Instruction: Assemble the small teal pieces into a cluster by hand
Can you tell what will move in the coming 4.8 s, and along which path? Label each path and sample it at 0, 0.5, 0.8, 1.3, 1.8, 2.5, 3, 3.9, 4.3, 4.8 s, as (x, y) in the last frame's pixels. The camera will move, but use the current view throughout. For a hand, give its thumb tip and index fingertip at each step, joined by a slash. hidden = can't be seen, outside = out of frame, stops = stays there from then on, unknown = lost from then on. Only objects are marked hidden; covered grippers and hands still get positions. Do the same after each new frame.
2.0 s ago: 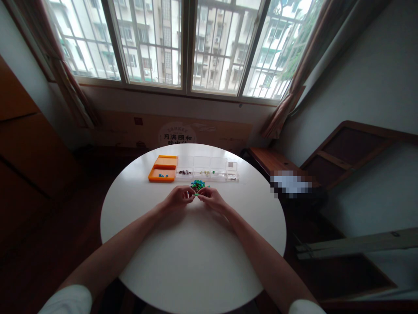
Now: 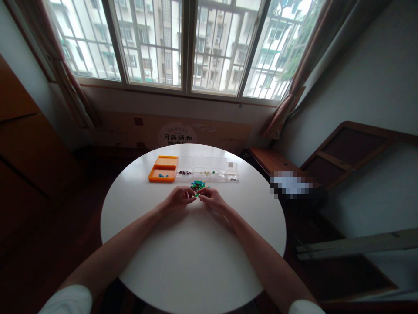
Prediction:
small green brick assembly: (197, 196) (197, 196) (197, 195) (222, 179) (218, 175) (213, 172) stops
left hand: (196, 198)/(195, 198) (195, 198)/(194, 198) (195, 197)/(195, 197) (194, 196)/(196, 198) (193, 196)/(194, 197) (192, 195)/(192, 197) (189, 191)/(189, 191) stops
right hand: (198, 196)/(197, 194) (198, 196)/(197, 195) (199, 195)/(197, 194) (223, 178)/(226, 179) (218, 175)/(220, 175) (212, 183)/(211, 182) (211, 185)/(209, 184) (211, 187)/(209, 187) (211, 192)/(208, 190) (207, 193)/(202, 190)

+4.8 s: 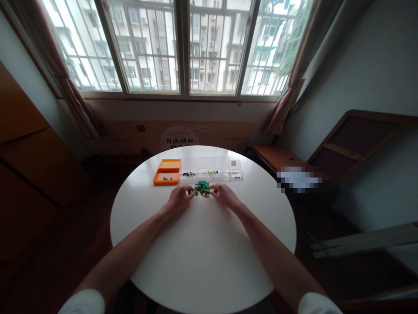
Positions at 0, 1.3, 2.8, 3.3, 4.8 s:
tiny yellowish brick: (211, 191) (212, 191) (200, 194) stops
right hand: (212, 193)/(207, 190) (214, 192)/(209, 191) (200, 195)/(199, 193) stops

